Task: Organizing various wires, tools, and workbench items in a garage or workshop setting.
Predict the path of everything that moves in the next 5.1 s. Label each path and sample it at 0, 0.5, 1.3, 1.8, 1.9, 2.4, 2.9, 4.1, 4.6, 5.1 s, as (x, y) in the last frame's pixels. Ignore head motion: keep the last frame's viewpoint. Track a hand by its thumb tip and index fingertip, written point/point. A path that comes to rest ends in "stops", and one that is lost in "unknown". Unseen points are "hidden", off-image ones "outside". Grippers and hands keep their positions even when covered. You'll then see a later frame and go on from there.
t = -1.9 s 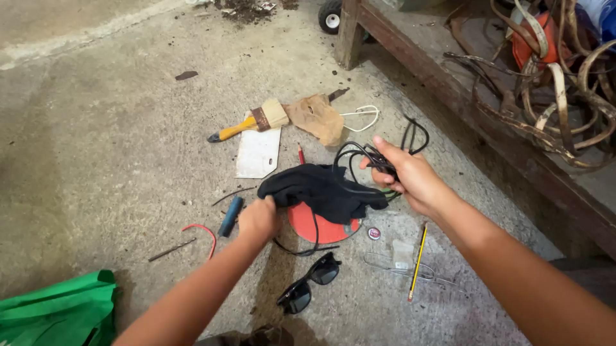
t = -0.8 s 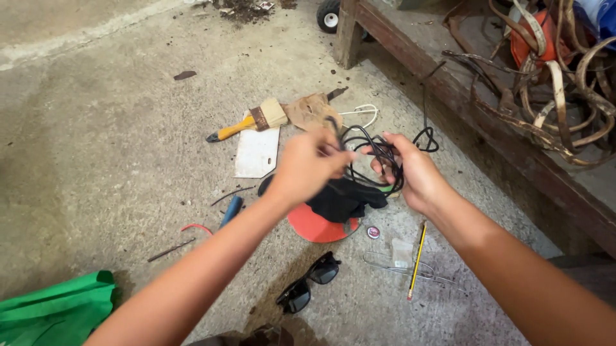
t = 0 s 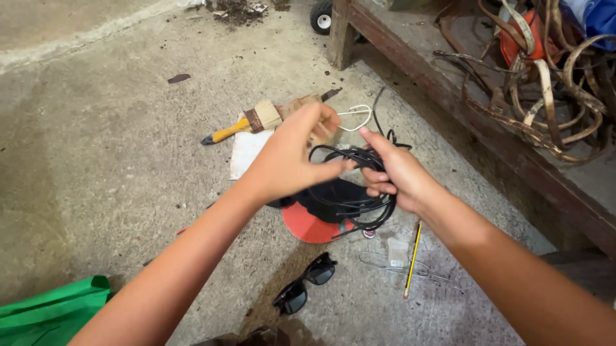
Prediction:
black cable coil: (354, 185) (350, 201) (372, 182) (359, 167) (353, 150) (318, 118) (329, 130) (345, 205) (346, 203) (350, 190)
left hand: (348, 169)/(334, 124) (343, 223)/(359, 141) (370, 166)/(355, 184) (349, 147)/(344, 165) (337, 134)/(334, 153) (298, 107)/(298, 128) (312, 119)/(310, 138) (335, 185)/(335, 175) (339, 179)/(340, 157) (349, 160)/(358, 151)
right hand: (367, 130)/(360, 165) (340, 186)/(345, 197) (374, 114)/(370, 131) (364, 127)/(361, 125) (362, 134)/(361, 128) (386, 193)/(356, 170) (406, 165)/(382, 141) (359, 149)/(332, 151) (335, 173)/(324, 160) (339, 161)/(339, 157)

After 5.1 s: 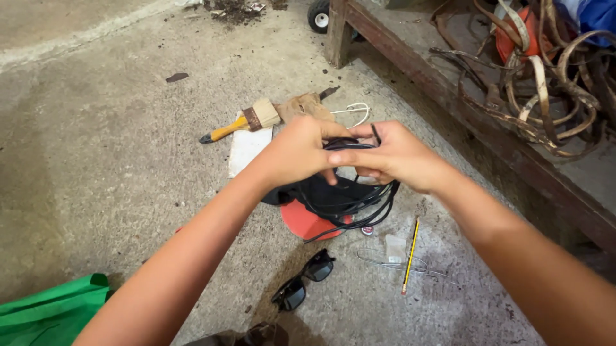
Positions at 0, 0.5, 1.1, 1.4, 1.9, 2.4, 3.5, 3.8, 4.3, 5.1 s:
black cable coil: (348, 187) (357, 179) (350, 181) (361, 140) (363, 131) (371, 155) (370, 123) (371, 124) (368, 137) (358, 139)
left hand: (347, 157)/(356, 149) (348, 137)/(351, 134) (343, 132)/(342, 139) (334, 127)/(348, 112) (327, 115)/(340, 115) (344, 131)/(351, 139) (307, 118)/(361, 146) (313, 88)/(351, 94) (363, 137)/(353, 123) (339, 111)/(330, 119)
right hand: (337, 158)/(337, 155) (336, 120)/(361, 149) (354, 123)/(351, 144) (383, 89)/(395, 123) (392, 80)/(402, 121) (383, 138)/(369, 146) (406, 78)/(422, 116) (406, 79)/(420, 116) (388, 94)/(410, 131) (379, 120)/(351, 136)

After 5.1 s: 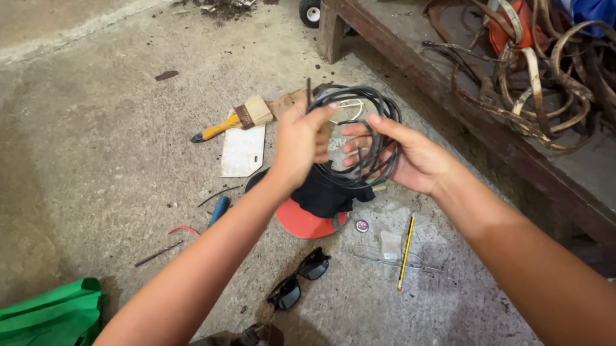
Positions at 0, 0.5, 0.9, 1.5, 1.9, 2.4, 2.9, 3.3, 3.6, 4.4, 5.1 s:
black cable coil: (353, 136) (372, 61) hidden hidden hidden hidden hidden hidden hidden hidden hidden
left hand: (333, 107)/(324, 114) (345, 22)/(338, 28) unknown
right hand: (375, 116)/(346, 132) (449, 31)/(385, 63) unknown

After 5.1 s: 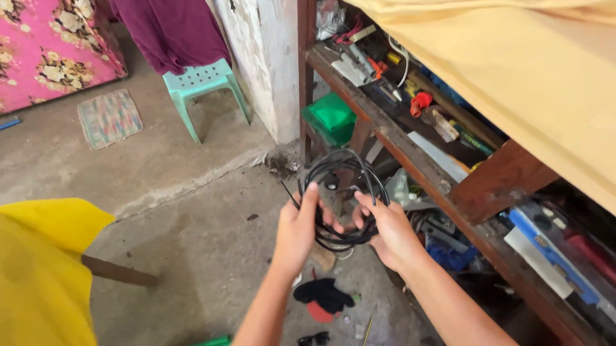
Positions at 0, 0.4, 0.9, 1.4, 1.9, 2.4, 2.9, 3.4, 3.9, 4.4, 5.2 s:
black cable coil: (342, 200) (352, 202) (391, 202) (336, 156) (256, 89) (239, 42) (261, 27) (277, 23) (309, 11) (342, 36) (379, 14)
left hand: (311, 186)/(320, 206) (316, 195)/(324, 213) (371, 205)/(369, 224) (312, 148)/(306, 165) (239, 81)/(233, 96) (224, 31)/(219, 45) (248, 19)/(243, 32) (268, 11)/(257, 23) outside/(298, 3) (331, 24)/(327, 36) (347, 29)/(351, 37)
right hand: (362, 195)/(369, 211) (374, 190)/(379, 214) (415, 172)/(417, 200) (358, 131)/(358, 155) (285, 63)/(277, 89) (269, 26)/(260, 48) (281, 13)/(271, 29) (300, 17)/(293, 28) (330, 17)/(322, 24) (360, 29)/(355, 42) outside/(392, 1)

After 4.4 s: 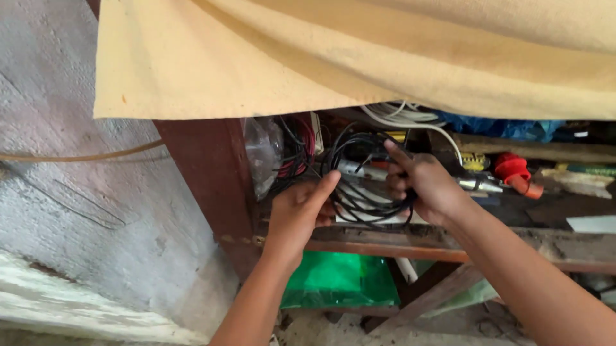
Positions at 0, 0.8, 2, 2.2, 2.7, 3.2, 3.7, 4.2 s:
black cable coil: (372, 180) (373, 97) (368, 116) (378, 126) (373, 139) (369, 147) (378, 129) (340, 116)
left hand: (332, 176)/(332, 199) (339, 152)/(349, 159) (317, 141)/(330, 148) (319, 152)/(327, 152) (327, 155)/(339, 157) (330, 164)/(345, 171) (323, 159)/(334, 158) (328, 177)/(340, 173)
right hand: (390, 143)/(405, 172) (364, 40)/(362, 55) (368, 72)/(382, 98) (361, 76)/(378, 104) (350, 107)/(380, 128) (348, 123)/(386, 141) (380, 102)/(381, 112) (369, 70)/(364, 79)

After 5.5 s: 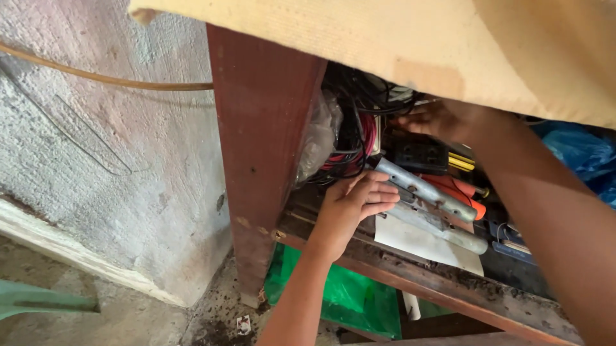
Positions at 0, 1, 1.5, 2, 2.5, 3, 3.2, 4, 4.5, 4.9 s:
left hand: (370, 175)/(388, 180) (368, 180)/(384, 184) (376, 185)/(390, 185) (441, 268)/(453, 276) outside outside unknown
right hand: (435, 75)/(417, 94) (377, 118)/(382, 88) (433, 151)/(437, 132) (582, 327)/(565, 306) outside unknown

